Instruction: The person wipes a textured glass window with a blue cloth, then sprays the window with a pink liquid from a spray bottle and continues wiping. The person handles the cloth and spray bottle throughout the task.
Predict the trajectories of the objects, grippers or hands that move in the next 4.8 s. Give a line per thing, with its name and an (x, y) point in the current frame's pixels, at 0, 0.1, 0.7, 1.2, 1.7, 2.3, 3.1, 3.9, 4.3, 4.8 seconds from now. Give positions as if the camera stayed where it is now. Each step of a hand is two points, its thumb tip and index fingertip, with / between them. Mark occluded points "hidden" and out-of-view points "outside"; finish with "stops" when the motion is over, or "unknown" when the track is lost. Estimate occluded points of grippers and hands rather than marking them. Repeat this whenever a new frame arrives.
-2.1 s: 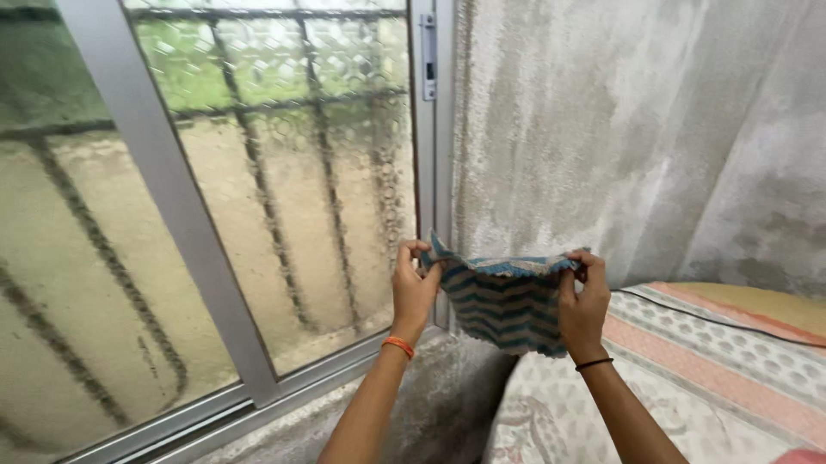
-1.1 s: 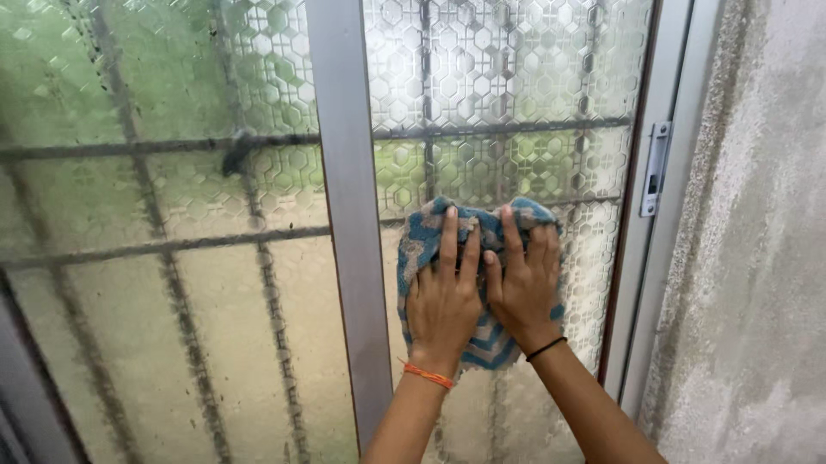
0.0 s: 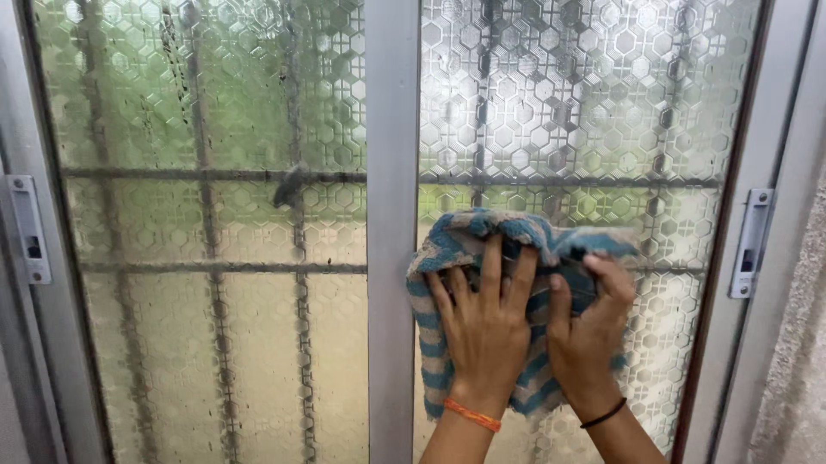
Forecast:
blue and grey zigzag cloth: (523, 312) (518, 320) (425, 278) (414, 88) (572, 151) outside outside outside outside outside
left hand: (514, 288)/(524, 249) (525, 288)/(519, 255) (409, 258)/(395, 215) (404, 59)/outside (609, 132)/(635, 71) outside outside outside outside outside
right hand: (557, 280)/(589, 261) (535, 280)/(557, 263) (419, 250)/(418, 211) (416, 48)/outside (610, 128)/(665, 70) outside outside outside outside outside

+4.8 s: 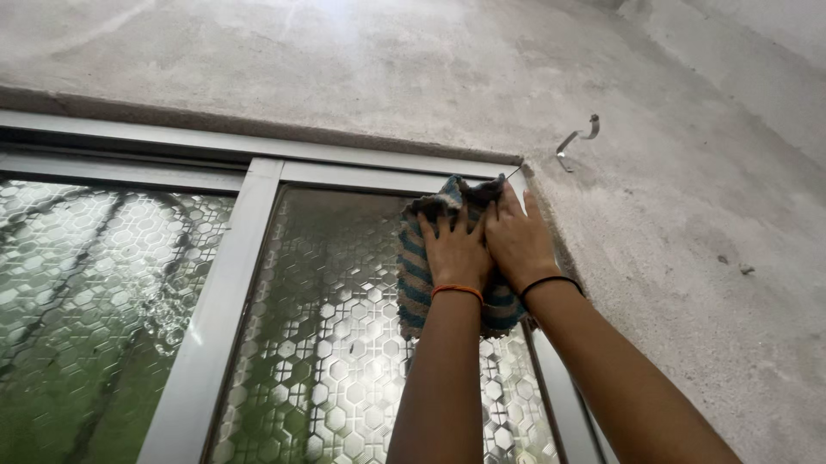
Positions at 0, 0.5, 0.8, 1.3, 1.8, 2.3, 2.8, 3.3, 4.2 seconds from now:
blue and grey zigzag cloth: (471, 258) (395, 239) (391, 243) (412, 246) (367, 244) (329, 232) (363, 236) (397, 238) (343, 244)
left hand: (487, 239)/(487, 206) (380, 210)/(374, 184) (373, 210)/(363, 189) (413, 217)/(407, 194) (353, 212)/(340, 188) (315, 207)/(293, 176) (353, 212)/(344, 187) (393, 217)/(386, 194) (326, 212)/(304, 192)
right hand: (496, 229)/(496, 208) (387, 209)/(395, 180) (376, 217)/(380, 195) (417, 222)/(432, 201) (363, 218)/(381, 192) (312, 212)/(314, 185) (354, 220)/(362, 185) (404, 220)/(415, 193) (328, 220)/(328, 198)

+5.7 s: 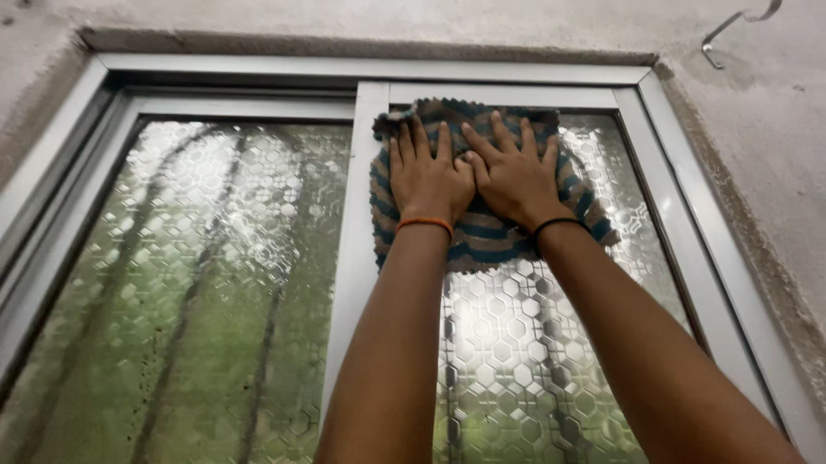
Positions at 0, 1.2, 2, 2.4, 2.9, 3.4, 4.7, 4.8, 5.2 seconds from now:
blue and grey zigzag cloth: (480, 187) (502, 188) (502, 170) (529, 198) (462, 226) (479, 232) (485, 178) (505, 179) (504, 182)
left hand: (460, 156)/(439, 121) (476, 160)/(458, 122) (482, 142)/(456, 107) (506, 170)/(488, 131) (432, 200)/(407, 159) (459, 208)/(435, 164) (466, 157)/(447, 127) (489, 157)/(474, 126) (493, 159)/(487, 129)
right hand: (470, 157)/(465, 126) (485, 154)/(489, 117) (493, 140)/(489, 113) (517, 164)/(520, 131) (440, 196)/(436, 163) (474, 208)/(468, 173) (479, 156)/(477, 128) (499, 156)/(505, 124) (501, 152)/(520, 120)

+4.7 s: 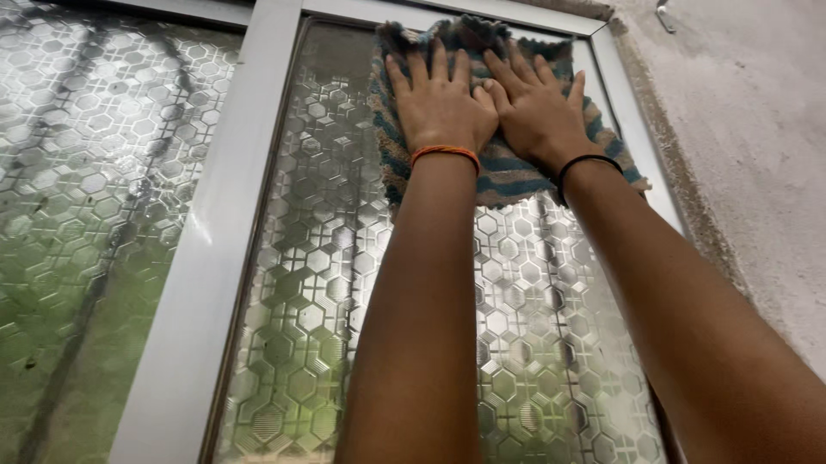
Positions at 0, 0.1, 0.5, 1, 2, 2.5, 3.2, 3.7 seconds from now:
blue and grey zigzag cloth: (494, 116) (516, 120) (515, 123) (440, 137) (436, 241) (369, 263) (484, 321) (465, 340)
left hand: (479, 87)/(459, 46) (505, 90)/(490, 50) (509, 93)/(505, 55) (412, 109)/(394, 63) (415, 207)/(398, 141) (341, 229)/(320, 169) (470, 286)/(441, 231) (451, 306)/(437, 234)
right hand: (493, 88)/(492, 54) (515, 90)/(523, 54) (518, 86)/(542, 51) (417, 104)/(412, 66) (427, 204)/(424, 155) (348, 224)/(342, 175) (489, 289)/(478, 248) (466, 301)/(466, 241)

